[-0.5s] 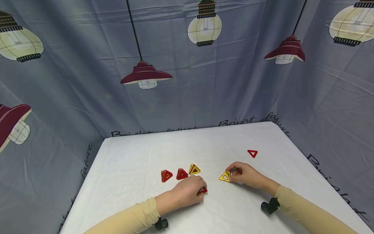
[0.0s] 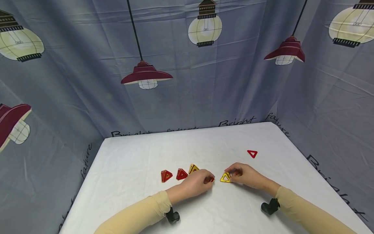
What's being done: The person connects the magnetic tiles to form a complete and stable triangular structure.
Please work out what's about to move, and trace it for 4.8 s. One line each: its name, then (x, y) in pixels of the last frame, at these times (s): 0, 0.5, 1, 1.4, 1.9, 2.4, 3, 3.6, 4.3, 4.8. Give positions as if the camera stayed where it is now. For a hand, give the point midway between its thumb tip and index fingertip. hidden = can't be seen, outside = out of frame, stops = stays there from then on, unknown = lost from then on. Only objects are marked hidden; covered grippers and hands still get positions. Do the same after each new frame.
red triangular magnetic tile: (211, 179) (218, 172) (223, 173) (224, 174) (225, 175) (224, 179) stops
red triangular magnetic tile: (252, 153) (252, 153) (252, 153) (252, 153) (252, 153) (252, 153) (252, 153) (252, 152) (247, 155) (240, 164)
left hand: (217, 182) (224, 174) (229, 174) (229, 175) (228, 175) (224, 177) stops
right hand: (232, 177) (232, 177) (233, 177) (233, 177) (232, 176) (230, 175) (228, 172) (253, 153) (252, 158) (243, 165)

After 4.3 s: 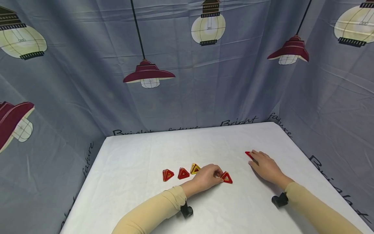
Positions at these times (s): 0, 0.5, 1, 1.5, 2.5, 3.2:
red triangular magnetic tile: (250, 155) (242, 164) (241, 164) (241, 165) (230, 173) (230, 175)
right hand: (254, 159) (245, 165) (244, 165) (244, 167) (234, 173) (233, 174)

